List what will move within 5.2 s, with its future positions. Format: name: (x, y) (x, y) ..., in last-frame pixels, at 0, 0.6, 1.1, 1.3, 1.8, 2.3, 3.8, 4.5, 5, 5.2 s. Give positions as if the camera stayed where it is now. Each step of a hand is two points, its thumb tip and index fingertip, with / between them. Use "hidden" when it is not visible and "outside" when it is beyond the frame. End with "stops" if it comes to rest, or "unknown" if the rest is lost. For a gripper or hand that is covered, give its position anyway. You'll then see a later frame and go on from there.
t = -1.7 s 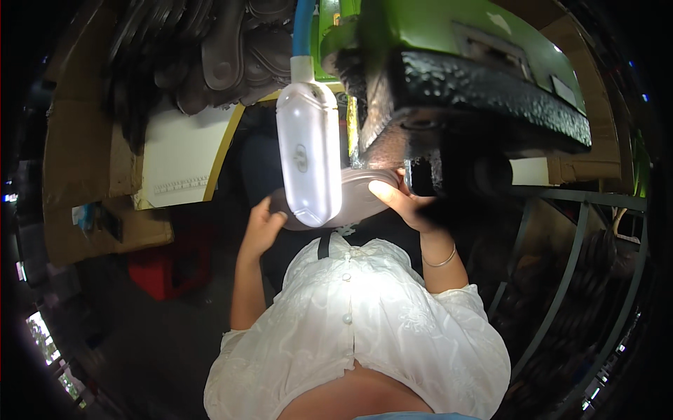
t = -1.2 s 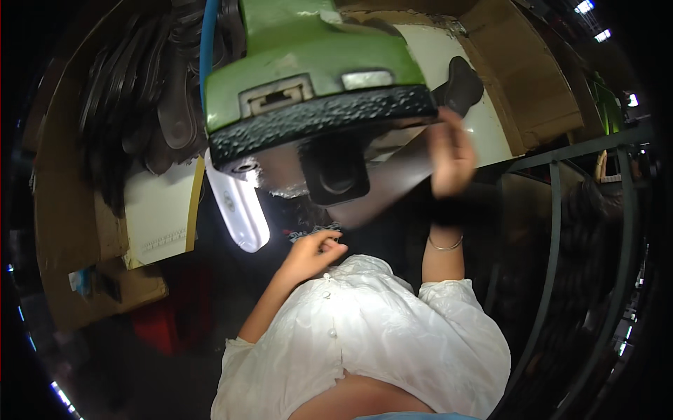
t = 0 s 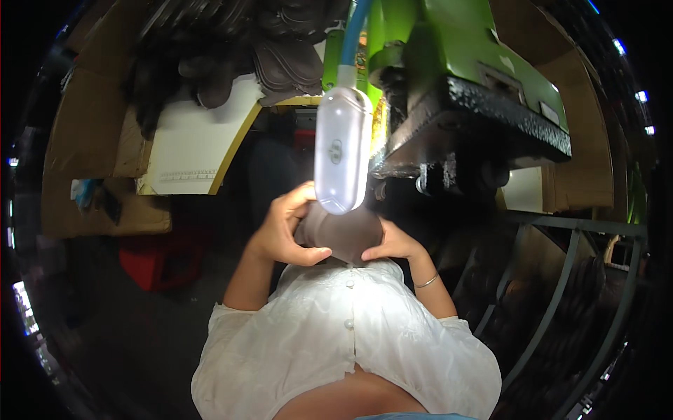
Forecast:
dark brown shoe sole: (342, 229) (380, 219) (391, 210) (362, 207) (374, 220) (409, 221) (380, 211) (424, 221) (528, 126) hidden
left hand: (326, 246)/(330, 191) (387, 198)/(388, 183) (332, 195)/(335, 174) (289, 197)/(294, 186) (362, 239)/(363, 218) (375, 199)/(376, 185) (339, 200)/(337, 190) (364, 197)/(363, 182) (319, 176)/(319, 175) (296, 133)/(294, 130)
right hand: (364, 247)/(361, 210) (359, 262)/(356, 248) (463, 229)/(461, 196) (425, 221)/(425, 190) (370, 196)/(373, 171) (446, 235)/(441, 220) (421, 226)/(421, 209) (480, 227)/(476, 202) (521, 116)/(518, 99) (466, 97)/(463, 87)

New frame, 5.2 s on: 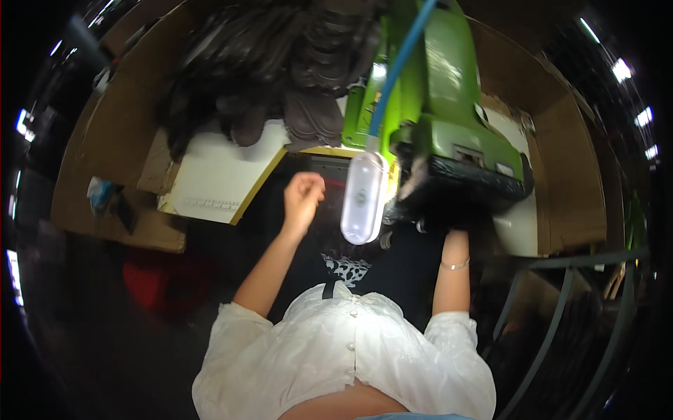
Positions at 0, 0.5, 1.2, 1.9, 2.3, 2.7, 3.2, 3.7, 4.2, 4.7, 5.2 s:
dark brown shoe sole: hidden (258, 31) (192, 181) (393, 258) (412, 259) (397, 254) (391, 235) (366, 249) (397, 254) (402, 243) (360, 244)
dark brown shoe sole: hidden (266, 38) (211, 169) (210, 187) stops
left hand: (318, 179)/(316, 176) (241, 61)/(228, 39) (209, 218)/(190, 217) (368, 282)/(381, 253) (414, 248)/(409, 244) (389, 248)/(392, 235) (345, 240)/(347, 222) (314, 266)/(323, 253) (400, 239)/(397, 234) (363, 253)/(366, 235) (299, 253)/(305, 239)
right hand: (468, 154)/(467, 144) (449, 167)/(447, 159) (444, 220)/(446, 210) (389, 296)/(388, 282) (368, 285)/(372, 263) (408, 297)/(408, 286) (459, 240)/(464, 218) (386, 246)/(399, 218) (387, 285)/(386, 263) (463, 249)/(460, 233) (391, 241)/(399, 222)

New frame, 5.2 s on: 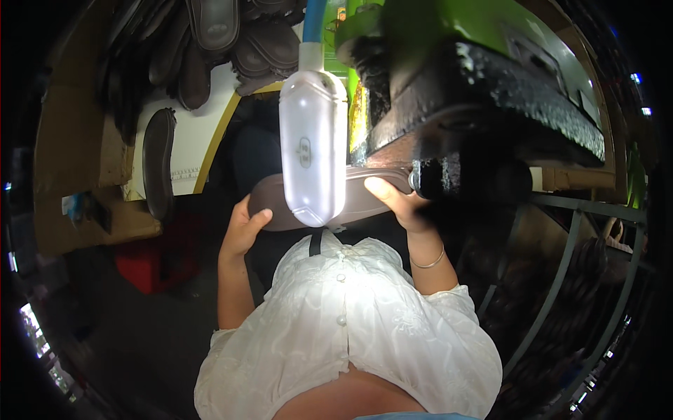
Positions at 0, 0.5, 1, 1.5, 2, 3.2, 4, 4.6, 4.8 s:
dark brown shoe sole: (334, 198) (458, 210) (522, 108) (516, 81) (520, 142) (524, 160) hidden hidden hidden
dark brown shoe sole: (159, 163) (159, 163) (159, 163) (159, 163) (159, 163) (386, 201) (400, 201) (362, 204) (374, 209)
left hand: (271, 212)/(276, 193) (365, 242)/(362, 222) (309, 196)/(308, 185) (319, 192)/(317, 182) (267, 183)/(264, 173) (397, 193)/(391, 178) (345, 193)/(344, 167) (311, 228)/(319, 213) (364, 211)/(361, 188)
right hand: (376, 185)/(384, 161) (461, 155)/(469, 140) (519, 117)/(511, 123) (506, 87)/(535, 93) (514, 112)/(524, 106) (340, 238)/(335, 224) (472, 216)/(465, 183) (395, 187)/(394, 161) (369, 187)/(367, 159)

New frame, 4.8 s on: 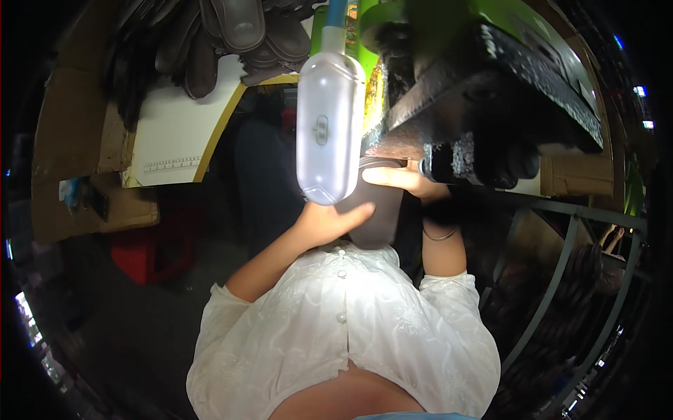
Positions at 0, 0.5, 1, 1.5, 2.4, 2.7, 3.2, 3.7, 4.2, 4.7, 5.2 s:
dark brown shoe sole: (375, 205) (415, 204) (377, 187) (391, 194) (400, 191) (328, 175) (384, 206) (544, 93) hidden hidden hidden
dark brown shoe sole: (239, 16) (239, 16) (239, 16) (150, 91) (154, 138) (154, 138) (154, 138) (154, 138) (158, 141) (361, 189) (381, 203)
left hand: (366, 206)/(364, 183) (360, 182)/(365, 182) (255, 95)/(258, 93) (175, 134)/(175, 130) (351, 171)/(340, 157) (281, 156)/(270, 147) (366, 239)/(360, 228) (335, 191)/(330, 178) (207, 153)/(188, 148) (343, 208)/(326, 160) (385, 191)/(383, 172)
right hand: (372, 182)/(371, 154) (452, 223)/(449, 212) (473, 173)/(464, 152) (480, 188)/(469, 166) (489, 179)/(478, 153) (417, 181)/(407, 153) (375, 179)/(376, 167) (528, 135)/(536, 129) (461, 149)/(472, 139) (375, 190)/(377, 168) (364, 245)/(362, 227)

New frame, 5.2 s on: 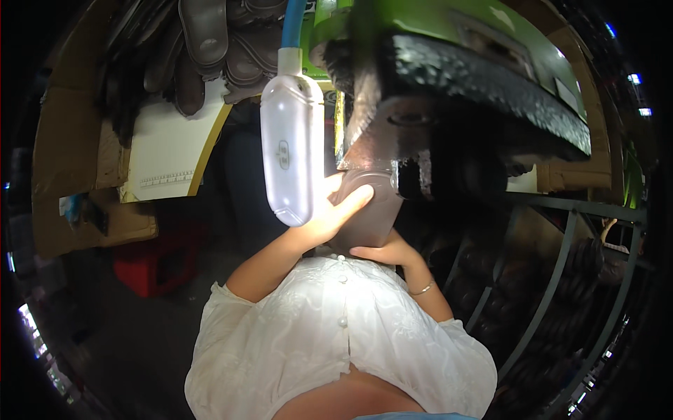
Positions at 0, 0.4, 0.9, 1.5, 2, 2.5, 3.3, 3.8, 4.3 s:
dark brown shoe sole: (367, 210) (399, 195) (333, 198) (363, 217) (379, 216) (360, 200) (371, 191) (374, 208) (399, 208)
left hand: (370, 199)/(368, 179) (361, 201)/(360, 182) (270, 200)/(271, 181) (370, 221)/(370, 202) (352, 195)/(355, 180) (312, 209)/(313, 192) (311, 201)/(310, 189) (372, 175)/(363, 159) (315, 190)/(311, 177)
right hand: (357, 251)/(355, 233) (479, 190)/(482, 168) (420, 186)/(421, 164) (362, 184)/(368, 156) (397, 258)/(392, 243) (461, 177)/(455, 158) (392, 196)/(396, 177) (363, 251)/(357, 228) (466, 216)/(463, 188)

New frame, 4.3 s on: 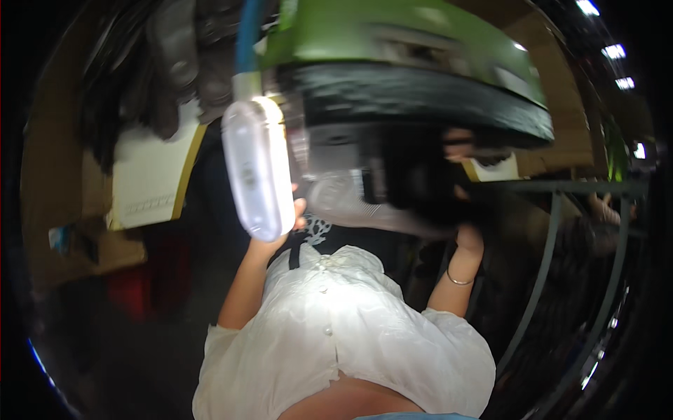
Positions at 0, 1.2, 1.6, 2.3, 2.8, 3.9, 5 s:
dark brown shoe sole: (177, 44) (187, 202) (356, 221) (377, 215) (331, 205) (387, 203) (361, 222)
left hand: (296, 200)/(291, 188) (176, 205)/(143, 215) (366, 223)/(350, 192) (341, 214)/(340, 199) (269, 220)/(271, 200) (328, 199)/(329, 187) (352, 262)/(347, 248)
right hand: (448, 211)/(442, 183) (392, 191)/(396, 171) (336, 263)/(326, 247) (406, 248)/(402, 234) (413, 206)/(407, 176) (456, 190)/(448, 177) (352, 187)/(351, 163)

